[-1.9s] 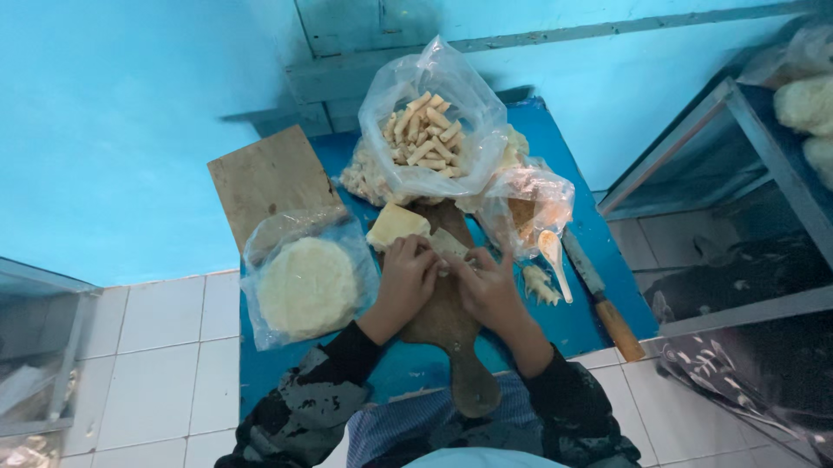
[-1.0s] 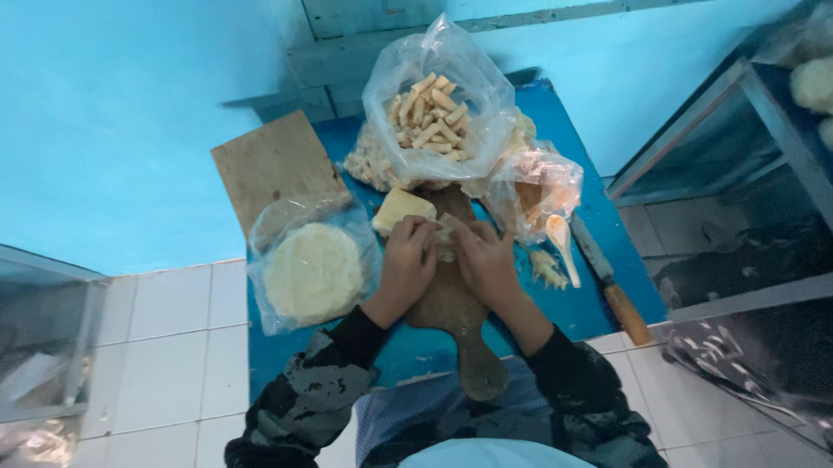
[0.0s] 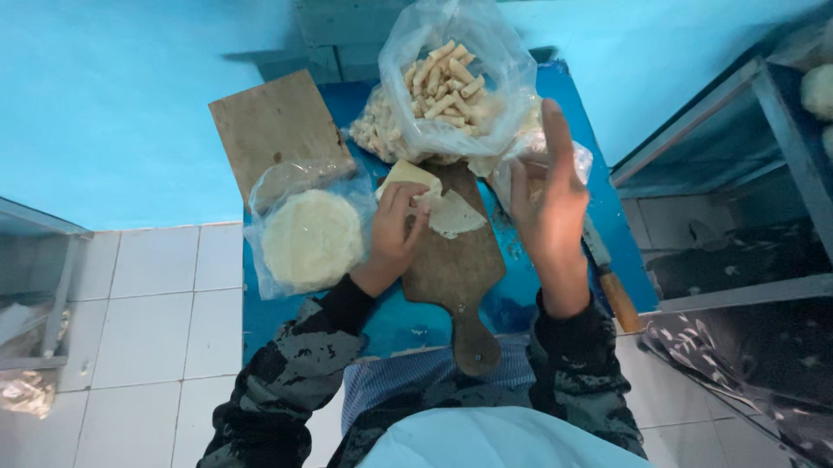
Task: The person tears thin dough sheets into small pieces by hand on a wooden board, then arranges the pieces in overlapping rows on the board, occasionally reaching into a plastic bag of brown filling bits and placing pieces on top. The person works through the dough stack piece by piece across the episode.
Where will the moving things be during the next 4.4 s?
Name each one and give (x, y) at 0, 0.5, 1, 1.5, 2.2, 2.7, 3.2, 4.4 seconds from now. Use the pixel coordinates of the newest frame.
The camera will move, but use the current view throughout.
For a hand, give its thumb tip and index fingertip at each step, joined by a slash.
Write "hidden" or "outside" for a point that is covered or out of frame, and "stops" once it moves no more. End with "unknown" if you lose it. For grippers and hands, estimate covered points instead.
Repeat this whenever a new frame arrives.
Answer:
white plastic spoon: (562, 225) (563, 220) (575, 210) (565, 183) (547, 173) (558, 181) (483, 215) (583, 175)
left hand: (426, 207)/(425, 191) (432, 211)/(431, 197) (432, 213)/(430, 198) (433, 217)/(432, 200) (435, 221)/(434, 202) (436, 220)/(433, 207) (433, 236)/(428, 211) (450, 217)/(450, 210)
right hand: (513, 165)/(554, 118) (553, 231)/(581, 208) (588, 227)/(614, 204) (579, 191)/(603, 169) (565, 178)/(587, 156) (611, 179)/(642, 164) (532, 213)/(555, 192) (609, 191)/(644, 173)

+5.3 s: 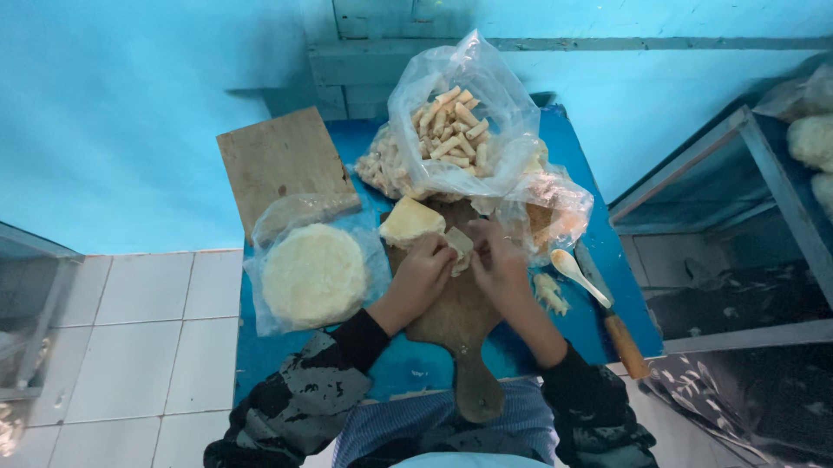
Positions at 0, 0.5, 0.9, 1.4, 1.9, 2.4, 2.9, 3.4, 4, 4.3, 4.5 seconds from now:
left hand: (452, 265)/(452, 258) (451, 265)/(452, 257) (453, 278)/(451, 262) (455, 268)/(453, 260) (452, 275)/(454, 266) (451, 262)/(451, 256) (457, 265)/(456, 259) (452, 250)/(456, 246) (450, 250)/(457, 242) (449, 248)/(453, 239) (450, 244)/(452, 234)
right hand: (472, 253)/(473, 224) (472, 269)/(469, 234) (474, 269)/(467, 238) (469, 262)/(466, 234) (469, 271)/(465, 244) (471, 263)/(465, 233) (466, 263)/(462, 236) (476, 252)/(465, 225) (466, 253)/(463, 225) (469, 248)/(462, 221) (469, 246)/(464, 223)

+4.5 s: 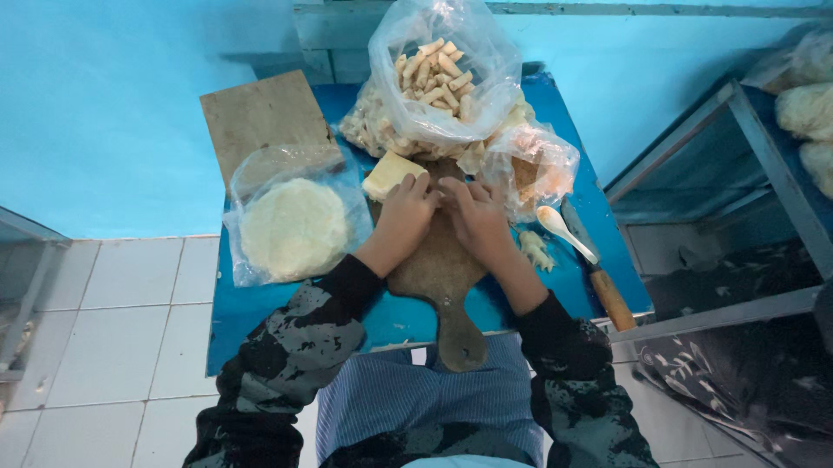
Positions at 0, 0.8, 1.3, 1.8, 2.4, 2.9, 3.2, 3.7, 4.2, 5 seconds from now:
thin dough sheet with filling: (440, 194) (451, 198) (454, 204) hidden hidden hidden hidden hidden hidden hidden
white plastic spoon: (560, 227) (560, 227) (560, 227) (560, 227) (566, 223) (555, 174) hidden hidden hidden hidden
small plastic bag of brown filling: (530, 169) (530, 169) (530, 169) (530, 169) (530, 169) (530, 169) (534, 171) (533, 152) (541, 172) (527, 173)
stack of triangular dough sheets: (393, 177) (399, 184) (392, 181) (400, 181) (408, 183) stops
left hand: (431, 207)/(433, 196) (406, 173)/(405, 150) (453, 208)/(438, 152) (417, 175)/(405, 139) (402, 167)/(394, 134) (409, 174)/(402, 143) (413, 176)/(406, 146) (412, 175)/(409, 145) (425, 184)/(423, 162) (424, 184)/(422, 164)
right hand: (450, 207)/(444, 180) (460, 195)/(466, 152) (461, 207)/(472, 161) (543, 100)/(562, 43) (585, 241)/(600, 216) (551, 178)/(566, 150) (526, 210)/(524, 181) (568, 136)/(575, 107) (565, 204)/(571, 173) (563, 142)/(564, 94)

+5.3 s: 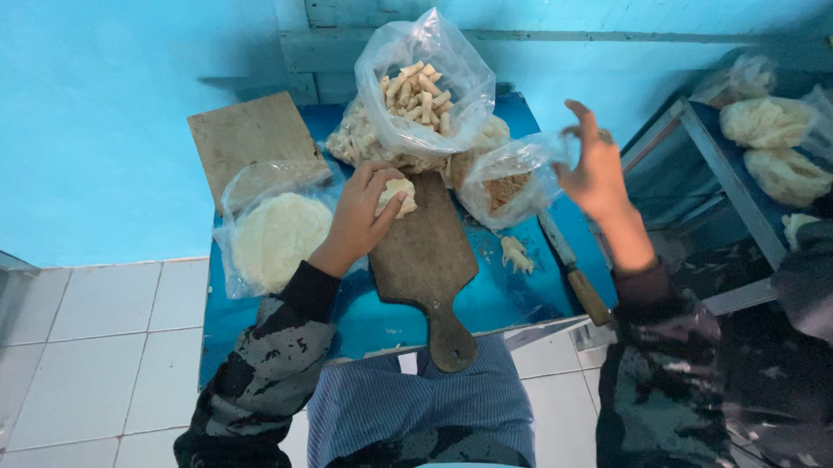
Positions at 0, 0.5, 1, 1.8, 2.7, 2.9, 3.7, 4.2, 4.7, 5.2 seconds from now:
small plastic bag of brown filling: (513, 182) (510, 188) (511, 200) (508, 194) stops
left hand: (402, 195)/(400, 176) (437, 228)/(452, 209) (471, 233)/(471, 222) (476, 226)/(474, 220) (471, 212)/(471, 204) (480, 229)/(479, 209) (462, 216)/(455, 184) (60, 29)/(1, 20) (82, 81)/(29, 75) outside
right hand: (557, 163)/(569, 110) (518, 236)/(503, 213) (527, 235)/(514, 213) (523, 200)/(525, 181) (518, 244)/(524, 197) (522, 225)/(526, 188) (574, 215)/(581, 182) (296, 403)/(293, 325) (250, 419)/(216, 358) outside/(255, 448)

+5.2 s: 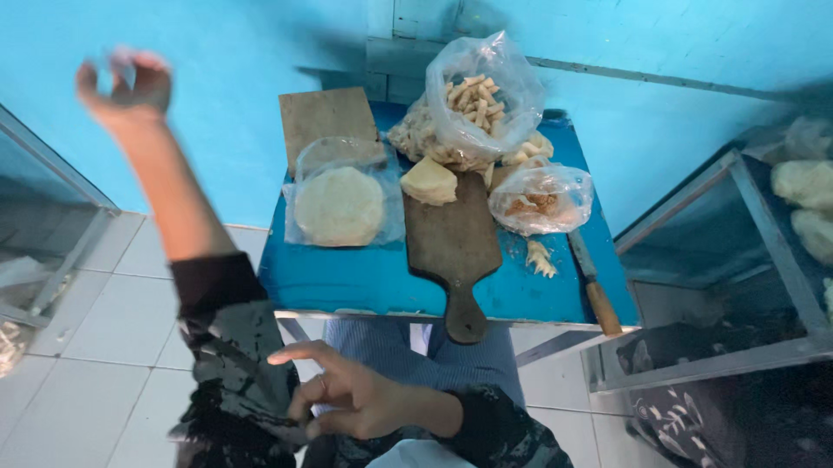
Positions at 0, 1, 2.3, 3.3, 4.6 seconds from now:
dark wooden paddle board: (453, 237) (449, 265) stops
stack of triangular dough sheets: (429, 182) (435, 205) (426, 195) stops
small bunch of dough sheets: hidden hidden (472, 239) (466, 259) (468, 239)
left hand: (37, 11)/outside (426, 220)/(429, 199) (448, 247)/(449, 240) (450, 246)/(443, 256) (458, 256)/(469, 248)
right hand: (311, 434)/(280, 362) (423, 368)/(455, 286) (477, 254)/(483, 212) (474, 270)/(482, 245) (465, 260)/(486, 231)

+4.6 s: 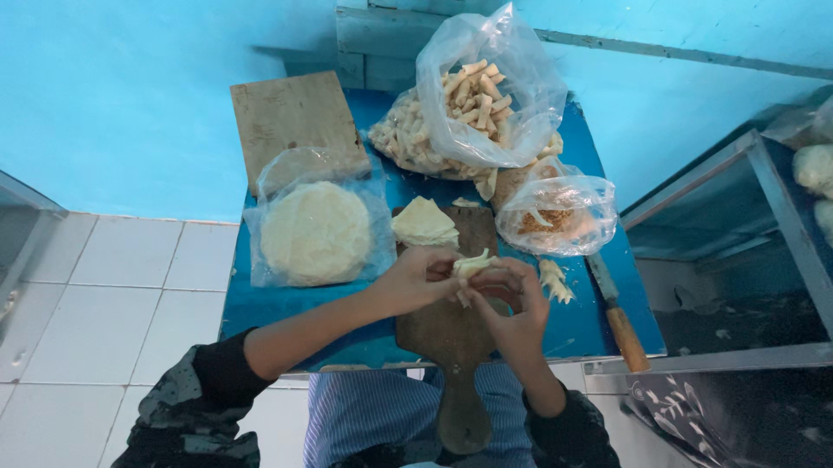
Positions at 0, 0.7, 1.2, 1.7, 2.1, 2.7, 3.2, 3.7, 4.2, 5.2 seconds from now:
small bunch of dough sheets: (472, 266) (474, 266) (472, 265) (464, 268) (441, 245) (428, 227) (431, 231) (433, 234) (440, 242) (440, 249)
thin triangular dough sheet: hidden hidden hidden hidden (522, 261) (465, 268) (467, 270) (459, 271) (465, 267) (465, 267)
left hand: (460, 286)/(472, 273) (465, 281)/(461, 274) (466, 279)/(461, 276) (469, 286)/(457, 271) (437, 235)/(431, 235) (418, 217)/(417, 218) (425, 224)/(422, 224) (428, 228)/(425, 228) (438, 242)/(439, 233) (430, 243)/(430, 237)
right hand: (470, 293)/(494, 260) (475, 292)/(501, 269) (477, 295)/(502, 269) (471, 299)/(508, 261) (542, 267)/(557, 245) (478, 290)/(483, 247) (496, 277)/(497, 241) (471, 252)/(468, 234) (479, 247)/(490, 231) (541, 256)/(560, 249)

